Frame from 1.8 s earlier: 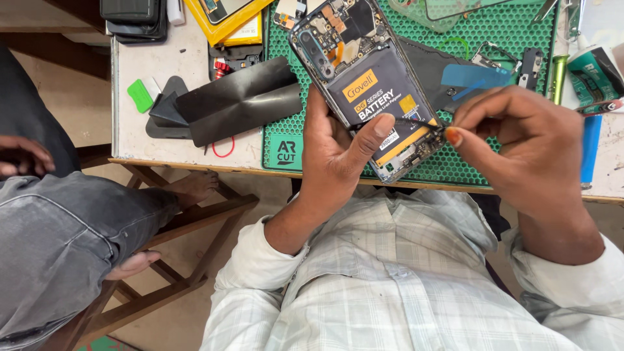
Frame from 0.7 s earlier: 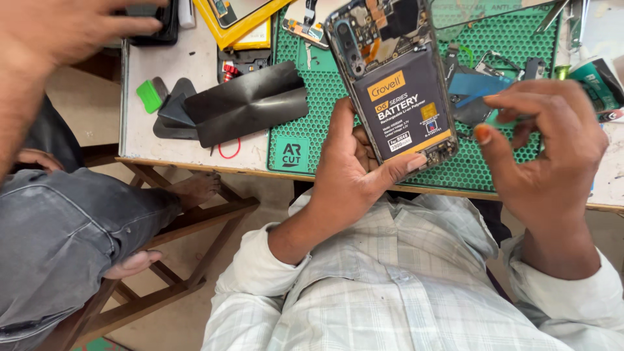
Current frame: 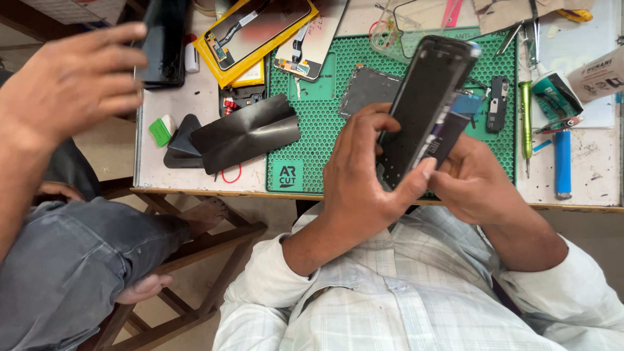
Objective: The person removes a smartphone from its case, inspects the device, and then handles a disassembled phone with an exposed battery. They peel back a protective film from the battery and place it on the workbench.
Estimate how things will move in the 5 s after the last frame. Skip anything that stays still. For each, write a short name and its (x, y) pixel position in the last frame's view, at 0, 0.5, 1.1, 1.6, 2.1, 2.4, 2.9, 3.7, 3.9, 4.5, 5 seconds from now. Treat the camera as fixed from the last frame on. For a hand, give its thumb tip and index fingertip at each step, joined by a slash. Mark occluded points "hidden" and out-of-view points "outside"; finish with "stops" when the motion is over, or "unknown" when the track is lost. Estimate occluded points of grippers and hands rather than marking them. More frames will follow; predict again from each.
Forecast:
opened smartphone chassis: (421, 112) (332, 133) (338, 134) stops
black and orange Crovell battery: (444, 139) (464, 132) (446, 146) (434, 161) (439, 170) (438, 171) (450, 242) (425, 228) (430, 206) (448, 197) (446, 203)
left hand: (426, 163)/(387, 126) (331, 140)/(319, 115) (404, 181)/(392, 133) (413, 159)/(409, 148) (440, 193)/(431, 170) (443, 200)/(441, 197) (445, 290)/(444, 301) (417, 195)/(431, 173) (417, 190)/(424, 176) (449, 206)/(440, 188) (446, 207)/(438, 188)
right hand: (423, 171)/(407, 140) (440, 160)/(448, 130) (459, 152)/(487, 132) (457, 169)/(480, 150) (451, 176)/(476, 168) (436, 194)/(465, 189) (448, 174)/(462, 167) (451, 197)/(448, 189) (444, 197)/(452, 187) (452, 197)/(475, 178) (451, 195)/(471, 178)

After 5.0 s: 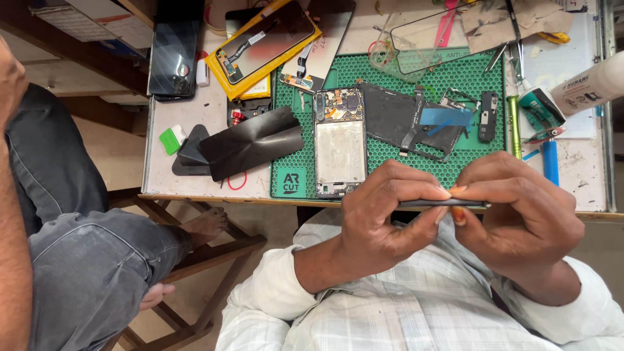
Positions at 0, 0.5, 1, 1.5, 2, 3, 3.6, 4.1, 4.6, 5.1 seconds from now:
black and orange Crovell battery: (442, 204) (418, 212) (431, 168) (431, 161) (426, 172) (434, 166) (437, 183) (443, 174) (437, 176) (435, 136)
left hand: (442, 208)/(434, 189) (419, 215)/(415, 197) (430, 172)/(425, 157) (429, 163)/(428, 147) (445, 176)/(424, 163) (446, 168)/(425, 157) (446, 192)/(426, 174) (450, 176)/(438, 163) (447, 176)/(433, 168) (335, 155)/(313, 132)
right hand: (446, 196)/(465, 180) (427, 211)/(438, 195) (438, 169)/(446, 153) (437, 162)/(444, 148) (433, 169)/(443, 161) (438, 170)/(446, 157) (449, 183)/(456, 167) (457, 171)/(463, 163) (453, 178)/(462, 164) (447, 141)/(464, 116)

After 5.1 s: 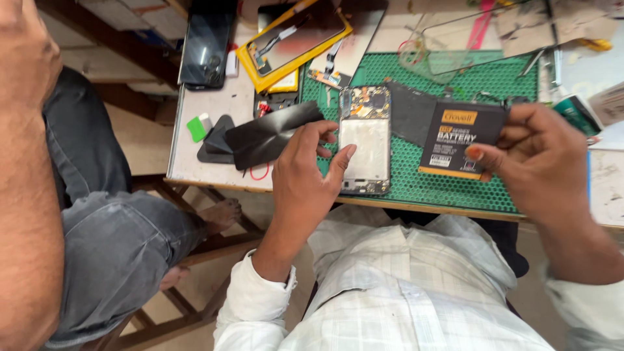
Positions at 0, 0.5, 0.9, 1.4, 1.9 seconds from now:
opened smartphone chassis: (365, 139) (365, 139) (365, 139) (365, 139) (343, 145)
black and orange Crovell battery: (461, 139) (405, 146) (439, 149) (454, 165) (433, 166)
left hand: (358, 151)/(338, 128) (349, 151)/(332, 138) (345, 146)/(331, 140) (338, 141)/(327, 145) (323, 143)/(309, 133)
right hand: (473, 145)/(492, 121) (427, 148)/(431, 114) (461, 157)/(474, 110) (475, 158)/(469, 132) (504, 142)/(521, 123)

